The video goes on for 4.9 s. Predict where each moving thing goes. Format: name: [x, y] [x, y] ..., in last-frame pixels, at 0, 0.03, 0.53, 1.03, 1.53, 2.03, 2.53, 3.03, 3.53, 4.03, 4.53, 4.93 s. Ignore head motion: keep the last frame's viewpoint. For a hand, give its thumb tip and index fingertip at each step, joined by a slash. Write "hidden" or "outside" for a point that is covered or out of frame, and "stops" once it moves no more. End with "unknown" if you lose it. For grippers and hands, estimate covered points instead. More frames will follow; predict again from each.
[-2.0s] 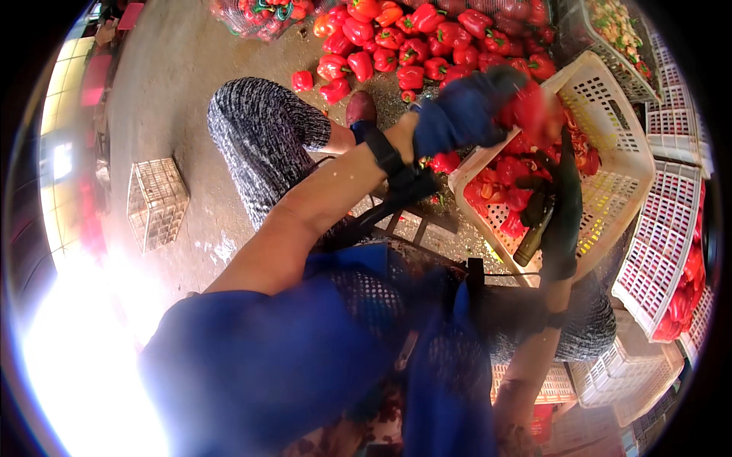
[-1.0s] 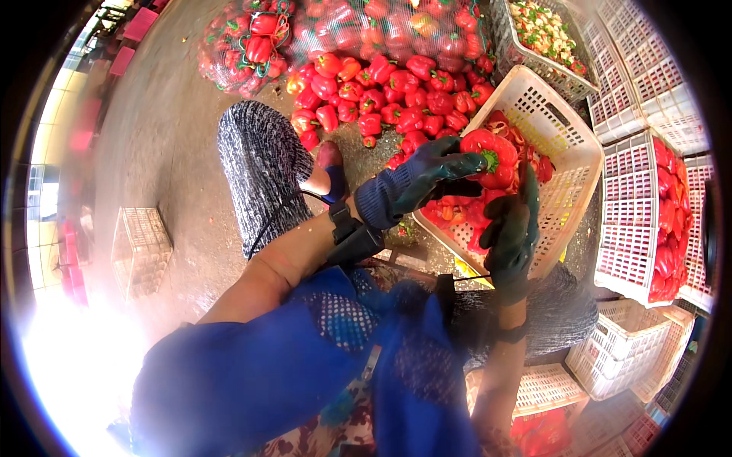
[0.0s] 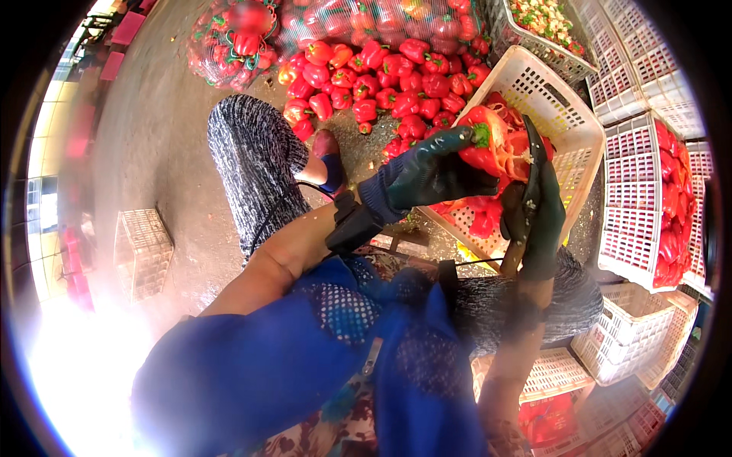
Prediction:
curved knife with wooden handle: [528, 194] [528, 192] [527, 180] [527, 176] [522, 188] [521, 199] [534, 191] [530, 189] [515, 183] [516, 175] [509, 166] [512, 166]
red bell pepper: [494, 144] [492, 145] [490, 164] [491, 174] [492, 176] [512, 208] [512, 194] [491, 179] stops
left hand: [463, 130]/[493, 142] [463, 131]/[494, 142] [468, 147]/[495, 169] [484, 200]/[469, 173] [488, 198]/[482, 181] [483, 202]/[480, 197] [471, 135]/[461, 130] [489, 42]/[476, 26] [411, 153]/[412, 149] [366, 180]/[364, 177] [399, 157]/[403, 148] [380, 131]/[393, 133]
right hand: [552, 164]/[518, 169] [552, 161]/[517, 167] [514, 179]/[503, 161] [502, 182]/[505, 176] [497, 191]/[497, 186] [524, 206]/[512, 195] [530, 181]/[512, 196] [543, 171]/[528, 158] [507, 169]/[502, 171] [503, 167]/[497, 170] [495, 160]/[492, 167] [497, 163]/[492, 166]

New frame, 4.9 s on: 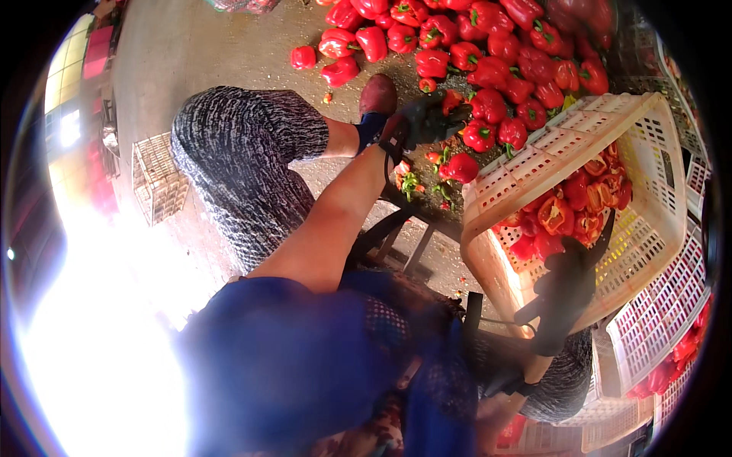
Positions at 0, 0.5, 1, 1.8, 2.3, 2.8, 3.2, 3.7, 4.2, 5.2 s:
curved knife with wooden handle: [581, 265] [587, 269] [595, 282] [590, 291] [575, 286] [572, 324] [556, 360] [565, 364] [553, 359] [540, 362]
red bell pepper: [453, 103] [522, 122] [600, 176] [557, 225] hidden hidden hidden hidden hidden hidden
red bell pepper: [461, 168] [461, 168] [465, 169] [472, 172] [464, 125] [560, 324] [550, 380] [533, 374] [546, 373] [545, 366]
left hand: [444, 94]/[460, 100] [514, 127]/[530, 101] [582, 208]/[621, 166] [471, 183]/[471, 176] [468, 110]/[480, 114] [553, 336]/[590, 289] [536, 355]/[583, 378] [512, 369]/[561, 318] [528, 367]/[574, 308] [519, 362]/[582, 327]
right hand: [568, 253]/[563, 242] [570, 262]/[568, 244] [597, 268]/[590, 248] [586, 275]/[597, 252] [580, 260]/[571, 239] [576, 318]/[593, 272] [582, 363]/[566, 328] [548, 370]/[585, 336] [536, 363]/[576, 340] [567, 353]/[550, 348]

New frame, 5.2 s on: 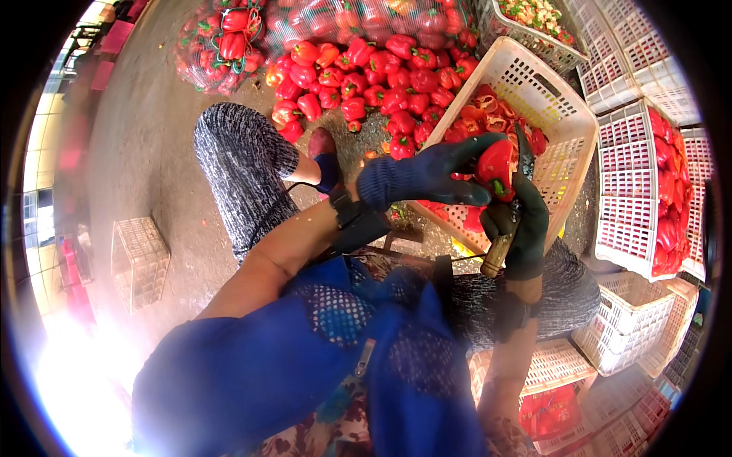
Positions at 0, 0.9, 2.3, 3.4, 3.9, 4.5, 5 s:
curved knife with wooden handle: [512, 206] [528, 191] [536, 190] [510, 186] [494, 168] [481, 150] [495, 155]
red bell pepper: [498, 168] [500, 181] [517, 172] hidden hidden hidden hidden
red bell pepper: [353, 109] [353, 109] [353, 109] [353, 109] [357, 108] [400, 81] [477, 117]
left hand: [487, 199]/[503, 139] [501, 163]/[510, 170] [518, 178]/[511, 152] [364, 171]/[359, 171] [370, 111]/[348, 115] [393, 77]/[407, 78] [473, 120]/[479, 107]
right hand: [523, 179]/[507, 185] [510, 177]/[506, 166] [531, 170]/[518, 164] [527, 147]/[514, 138] [510, 139]/[489, 144] [484, 133]/[478, 127] [497, 160]/[506, 135]

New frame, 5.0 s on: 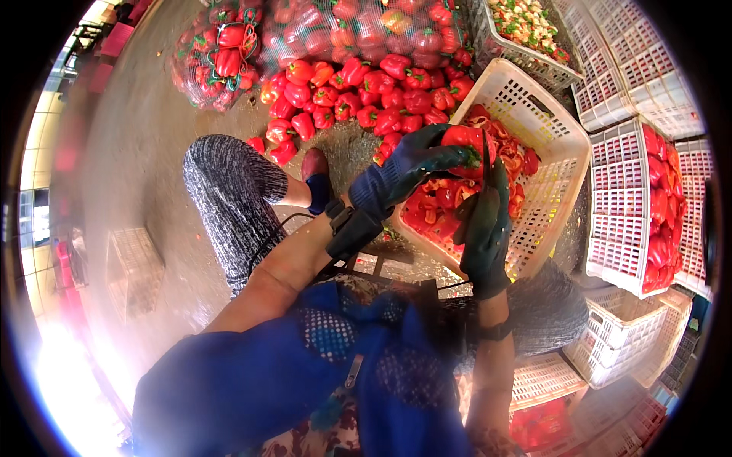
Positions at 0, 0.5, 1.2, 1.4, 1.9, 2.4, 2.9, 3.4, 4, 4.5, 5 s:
curved knife with wooden handle: [484, 189] [492, 227] [515, 203] [495, 216] [516, 209] [514, 219] [522, 229] [490, 218] [492, 206] [489, 210] [469, 184]
red bell pepper: [467, 151] [455, 173] [484, 178] [475, 179] [486, 198] [465, 180] [465, 180] [465, 180] [465, 180] [465, 180] hidden
red bell pepper: [393, 169] [393, 169] [393, 169] [393, 169] [393, 169] [393, 169] [393, 169] [394, 171] [394, 173] [393, 179] [389, 148]
left hand: [462, 156]/[469, 140] [442, 174]/[463, 170] [472, 177]/[466, 176] [477, 186]/[487, 202] [477, 212]/[473, 221] [451, 165]/[443, 172] [450, 79]/[454, 71] [403, 183]/[408, 166] [396, 186]/[387, 176] [400, 186]/[388, 177] [391, 148]/[388, 141]
right hand: [485, 195]/[495, 168] [521, 197]/[494, 177] [500, 188]/[501, 181] [486, 195]/[503, 177] [496, 207]/[499, 195] [500, 218]/[503, 206] [538, 204]/[522, 191] [497, 182]/[496, 175] [492, 178]/[489, 170] [489, 182]/[489, 172] [453, 175]/[452, 167]

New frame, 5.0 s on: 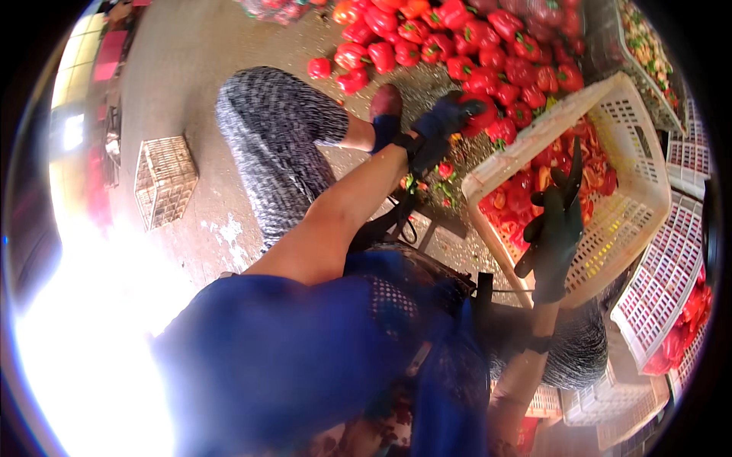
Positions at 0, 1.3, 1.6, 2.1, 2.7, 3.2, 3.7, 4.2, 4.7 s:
curved knife with wooden handle: [560, 208] [568, 242] [562, 251] [568, 267] [577, 291] [578, 287] [592, 273] [574, 265] [577, 266]
red bell pepper: [477, 112] [558, 228] [558, 222] [564, 305] [593, 285] [580, 281] [579, 270] hidden hidden
left hand: [480, 114]/[477, 102] [549, 212]/[553, 186] [547, 230]/[554, 196] [540, 280]/[557, 256] [557, 257]/[584, 218] [574, 253]/[573, 252] [555, 280]/[557, 263] [584, 187]/[569, 189] [518, 92]/[512, 78]
right hand: [550, 192]/[549, 177] [573, 260]/[590, 213] [564, 251]/[583, 218] [570, 251]/[606, 215] [599, 272]/[584, 278] [568, 270]/[603, 262] [575, 263]/[578, 255] [603, 247]/[579, 235] [616, 241]/[609, 212]

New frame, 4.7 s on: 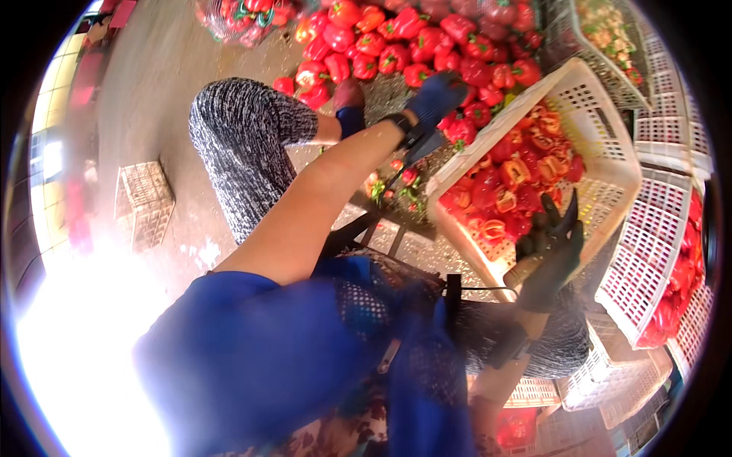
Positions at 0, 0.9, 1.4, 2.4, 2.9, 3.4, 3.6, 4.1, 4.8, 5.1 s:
curved knife with wooden handle: [547, 249] [534, 213] [525, 213] [565, 243] [553, 250] [524, 259] [548, 277] [568, 267] [562, 262] [571, 268]
red bell pepper: [441, 119] [442, 119] [427, 120] [545, 214] [539, 219] [548, 239] [552, 228] [561, 229] [548, 221] [561, 230]
left hand: [472, 93]/[465, 81] [453, 128]/[441, 114] [428, 118]/[431, 119] [542, 213]/[548, 194] [530, 225]/[536, 204] [543, 274]/[561, 236] [535, 251]/[573, 202] [547, 221]/[554, 220] [545, 228]/[552, 219] [541, 233]/[551, 211]
right hand: [583, 217]/[573, 192] [544, 192]/[520, 188] [537, 190]/[513, 182] [555, 254]/[565, 227] [535, 273]/[551, 249] [563, 229]/[545, 208] [571, 250]/[561, 237] [557, 241]/[582, 226] [542, 240]/[565, 223] [556, 243]/[561, 235]

